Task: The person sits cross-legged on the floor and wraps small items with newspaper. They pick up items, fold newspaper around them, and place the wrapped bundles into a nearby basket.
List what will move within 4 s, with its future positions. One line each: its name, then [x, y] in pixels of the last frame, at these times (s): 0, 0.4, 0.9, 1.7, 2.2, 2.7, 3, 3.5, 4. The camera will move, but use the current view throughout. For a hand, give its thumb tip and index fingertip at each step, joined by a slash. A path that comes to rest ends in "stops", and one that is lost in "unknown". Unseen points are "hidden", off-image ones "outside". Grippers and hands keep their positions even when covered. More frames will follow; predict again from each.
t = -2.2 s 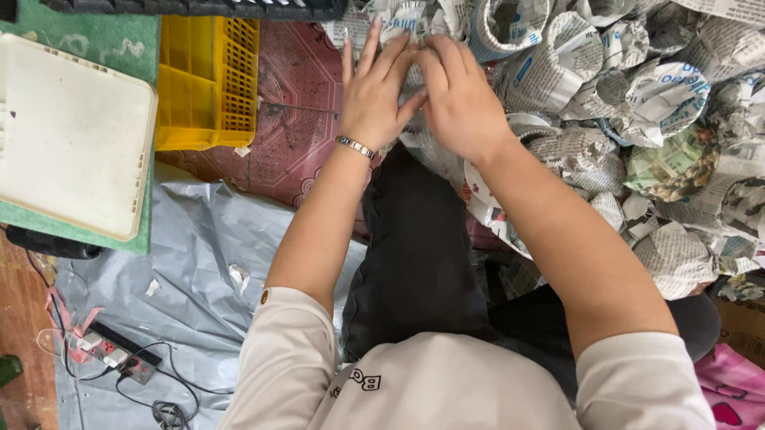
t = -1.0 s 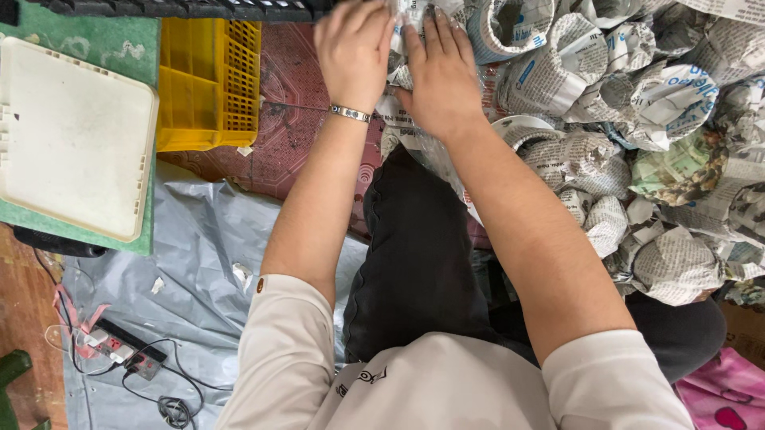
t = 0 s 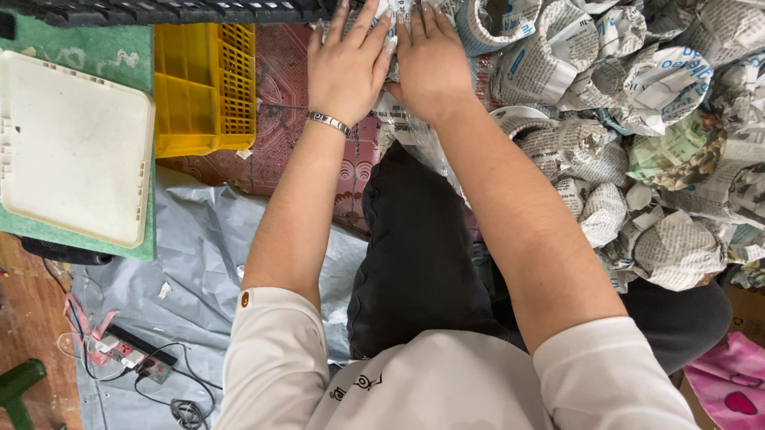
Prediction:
crumpled newspaper sheet with blue print: [392, 17] [389, 17] [386, 16] [388, 20] [388, 19] [384, 9] [385, 8] [408, 24] hidden
left hand: [388, 47]/[385, 16] [392, 55]/[387, 5] [376, 36]/[356, 6] [392, 35]/[381, 1] [401, 39]/[388, 2] [399, 34]/outside [400, 36]/[389, 2] [396, 21]/outside [500, 33]/outside
right hand: [392, 86]/[406, 18] [395, 87]/[405, 18] [398, 86]/[406, 20] [406, 55]/[407, 20] [404, 50]/[414, 30] [403, 45]/[409, 17] [403, 50]/[411, 18] [468, 252]/[460, 209] [584, 335]/[588, 319]

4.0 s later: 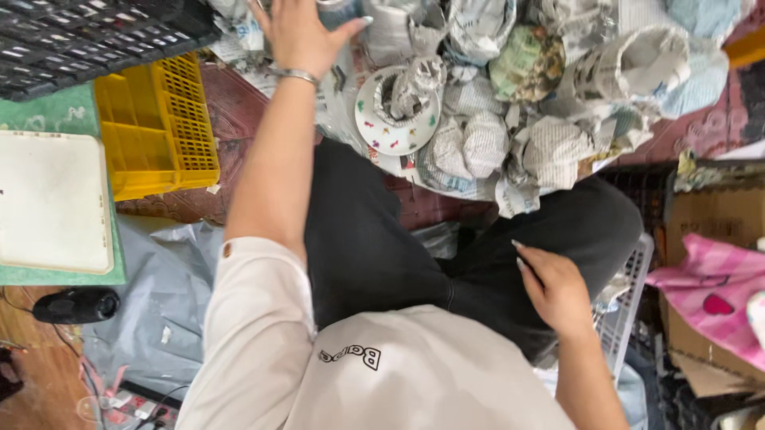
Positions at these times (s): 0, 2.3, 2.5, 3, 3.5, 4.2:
right hand: [519, 264]/[518, 247] [538, 262]/[537, 246] [633, 301]/[650, 301] [526, 299]/[540, 301] [510, 301]/[509, 304] [687, 236]/[690, 238]

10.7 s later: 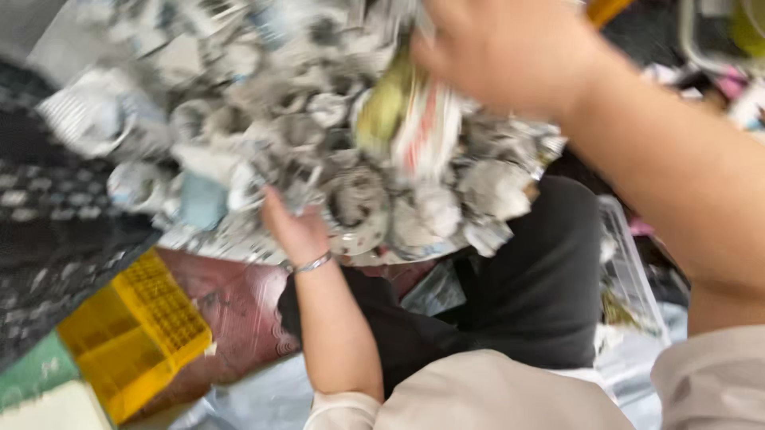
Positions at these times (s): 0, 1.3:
crumpled newspaper sheet with blue print: [257, 177] [320, 235]
left hand: [265, 187]/[272, 173] [346, 264]/[318, 232]
right hand: [443, 69]/[444, 47] [526, 293]/[532, 295]

